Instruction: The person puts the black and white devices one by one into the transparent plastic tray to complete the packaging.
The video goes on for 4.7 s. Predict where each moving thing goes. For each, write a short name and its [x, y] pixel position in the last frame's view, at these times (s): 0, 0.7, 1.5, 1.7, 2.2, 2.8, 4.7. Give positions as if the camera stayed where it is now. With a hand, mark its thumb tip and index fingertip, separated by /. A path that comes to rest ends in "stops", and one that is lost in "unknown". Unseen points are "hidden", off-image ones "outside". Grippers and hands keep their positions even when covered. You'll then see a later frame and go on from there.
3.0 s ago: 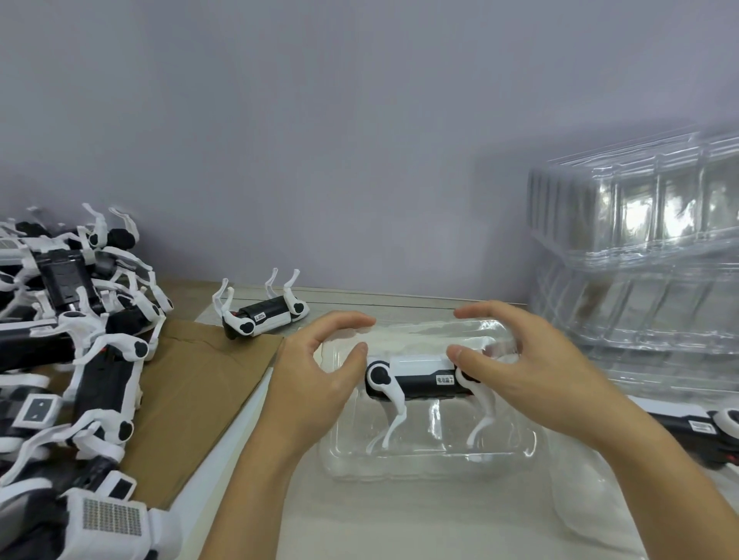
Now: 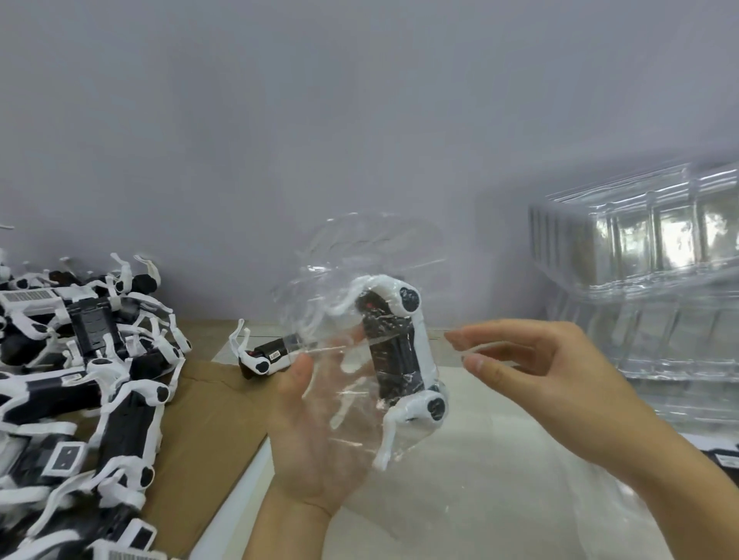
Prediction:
black and white robot dog: [398, 352] [449, 446] [478, 450] [485, 450] [562, 460] [531, 445] [721, 472]
clear plastic tray: [369, 346] [458, 470] [472, 477] [479, 477] [553, 493] [533, 478] [718, 496]
black and white robot dog: [723, 462] [723, 462] [723, 462] [723, 462] outside outside outside
clear plastic tray: [647, 508] [647, 508] [647, 508] [647, 508] outside outside outside
left hand: [419, 346]/[437, 324] [499, 547]/[485, 395] [401, 389]/[410, 383] [404, 385]/[409, 378] [494, 408]/[495, 387] [453, 392]/[470, 384] [530, 288]/[526, 268]
right hand: [461, 361]/[448, 344] [551, 306]/[528, 284] [509, 328]/[487, 309] [503, 330]/[479, 311] [498, 330]/[474, 308] [508, 328]/[484, 306] [617, 310]/[595, 308]

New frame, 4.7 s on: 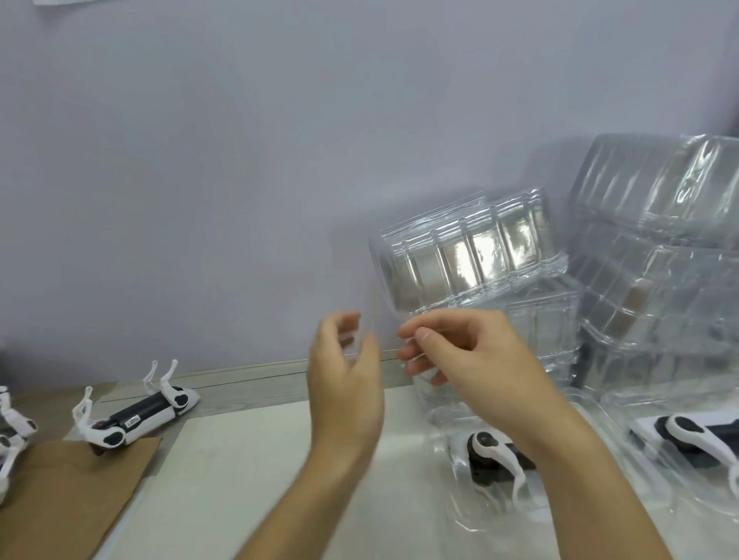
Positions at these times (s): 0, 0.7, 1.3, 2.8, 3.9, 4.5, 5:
clear plastic tray: hidden hidden hidden [200, 405] [196, 416] [186, 411] [211, 409]
stack of clear plastic trays: [471, 254] [493, 236] [494, 249] [477, 258] [453, 247] [415, 264] [415, 264]
left hand: [354, 321]/[349, 303] [493, 241]/[474, 220] [497, 220]/[472, 226] [193, 398]/[208, 403] [200, 388]/[218, 393] [200, 386]/[216, 392] [223, 380]/[231, 391]
right hand: [419, 333]/[397, 336] [474, 280]/[457, 285] [461, 288]/[457, 295] [463, 297]/[453, 333] [407, 267]/[421, 207] [413, 258]/[412, 215] [275, 417]/[267, 423]

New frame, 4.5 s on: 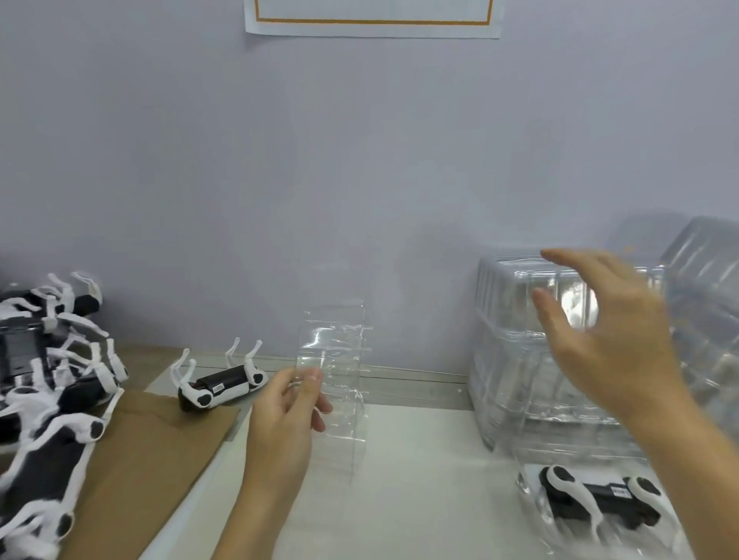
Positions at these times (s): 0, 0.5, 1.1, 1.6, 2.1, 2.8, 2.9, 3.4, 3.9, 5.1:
black and white robot dog: [222, 387] [222, 387] [222, 387] [222, 387] [222, 387] [225, 375] [226, 376] [281, 310] [337, 359] [360, 390]
clear plastic tray: [333, 387] [352, 390] [349, 412] [363, 460] [358, 477] stops
left hand: [313, 369]/[324, 378] [340, 368]/[344, 379] [371, 424]/[366, 404] [313, 397]/[304, 373] [318, 411]/[308, 399] [220, 381]/[217, 369] [217, 380]/[217, 365] [296, 312]/[294, 320] [346, 348]/[348, 343] [334, 391]/[341, 351]
right hand: [532, 296]/[537, 259] [372, 411]/[368, 414] [443, 383]/[433, 368] [428, 425]/[427, 381] [420, 432]/[411, 403] [432, 409]/[422, 386] [431, 408]/[421, 387] [424, 398]/[414, 373] [338, 415]/[360, 357] [368, 404]/[361, 365]

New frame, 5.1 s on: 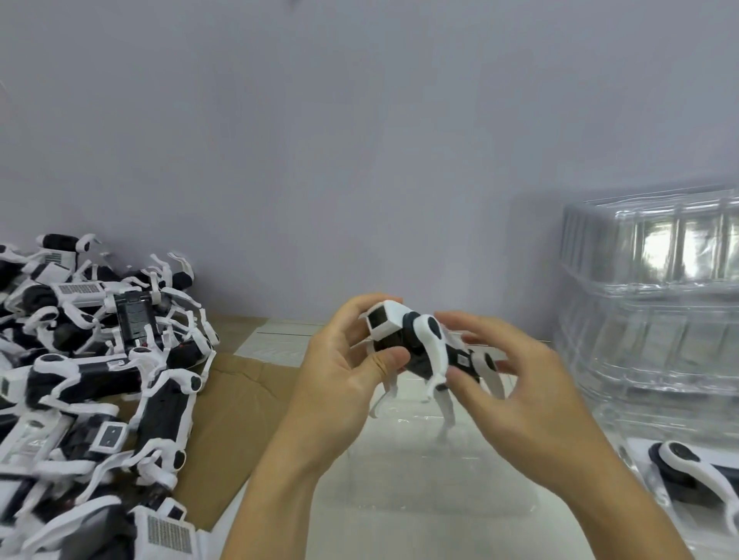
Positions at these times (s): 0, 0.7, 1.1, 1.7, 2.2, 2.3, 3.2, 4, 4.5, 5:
black and white robot dog: [430, 346] [488, 332] [451, 353] [413, 389] [402, 412] [405, 412] [415, 418] [422, 419] stops
clear plastic tray: [430, 450] [441, 453] [428, 461] [424, 470] [407, 466] [406, 466] [420, 456] [428, 453] stops
left hand: [402, 349]/[407, 308] [381, 411]/[370, 372] [362, 420]/[355, 386] [360, 410]/[363, 380] [360, 410]/[364, 377] [360, 412]/[364, 378] [360, 409]/[363, 376] [356, 407]/[360, 374] stops
right hand: [439, 364]/[429, 322] [480, 345]/[480, 311] [454, 364]/[443, 331] [422, 395]/[411, 383] [426, 411]/[408, 410] [424, 413]/[407, 404] [425, 413]/[406, 388] [464, 400]/[465, 392] [458, 392]/[463, 390] [467, 421]/[465, 396]

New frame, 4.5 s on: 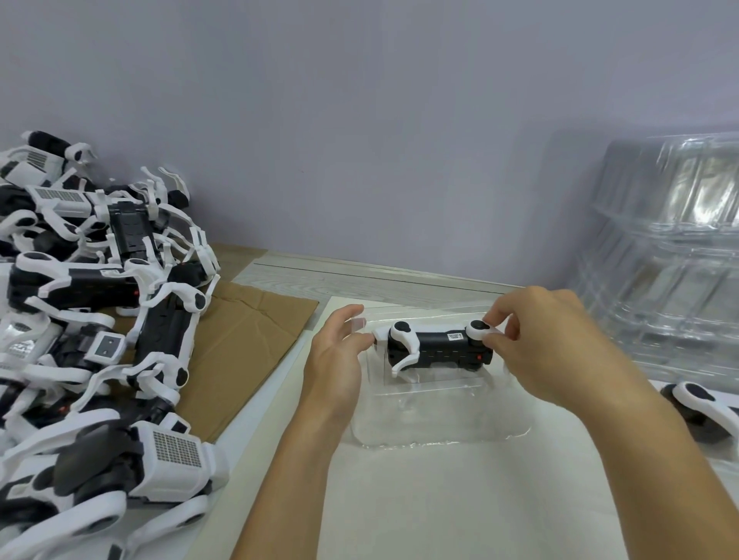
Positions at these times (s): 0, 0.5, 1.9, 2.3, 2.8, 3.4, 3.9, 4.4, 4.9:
black and white robot dog: [438, 348] [438, 352] [432, 354] [438, 352] [438, 351] [438, 321] [442, 323] [441, 352] [426, 356]
clear plastic tray: [441, 380] [442, 380] [439, 380] [442, 379] [440, 377] [439, 341] [443, 341] [441, 377] [449, 381]
left hand: [369, 334]/[371, 301] [368, 335]/[372, 301] [369, 332]/[372, 298] [369, 334]/[373, 301] [398, 322]/[373, 315] [404, 312]/[372, 281] [407, 307]/[367, 265] [373, 314]/[373, 295] [373, 321]/[374, 295]
right hand: [477, 326]/[480, 325] [483, 355]/[483, 331] [422, 322]/[415, 308] [469, 322]/[496, 294] [478, 311]/[497, 295] [483, 302]/[495, 270] [489, 304]/[502, 271] [481, 314]/[494, 286] [400, 340]/[397, 326]

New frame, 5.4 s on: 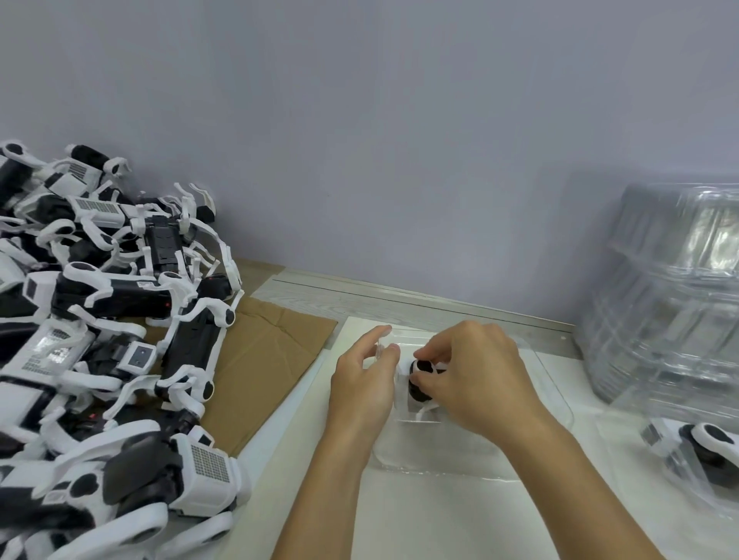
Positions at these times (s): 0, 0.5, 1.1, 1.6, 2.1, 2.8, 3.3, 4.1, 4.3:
black and white robot dog: [439, 384] [461, 383] [463, 383] [466, 391] [467, 392] [471, 321] [463, 294] [460, 286] [439, 278]
clear plastic tray: [464, 409] [464, 410] [465, 408] [469, 413] [471, 413] [484, 334] [487, 292] [428, 284] [405, 289]
left hand: [394, 343]/[395, 316] [393, 345]/[397, 322] [407, 330]/[403, 292] [494, 457]/[466, 328] [499, 455]/[474, 371] [500, 401]/[477, 326] [487, 331]/[451, 285] [409, 300]/[444, 294] [395, 298]/[445, 291]
right hand: [413, 364]/[414, 349] [491, 367]/[494, 361] [493, 360]/[497, 339] [516, 352]/[500, 322] [519, 351]/[501, 328] [586, 305]/[568, 290] [578, 309]/[555, 294] [497, 300]/[476, 277] [504, 273]/[486, 255]

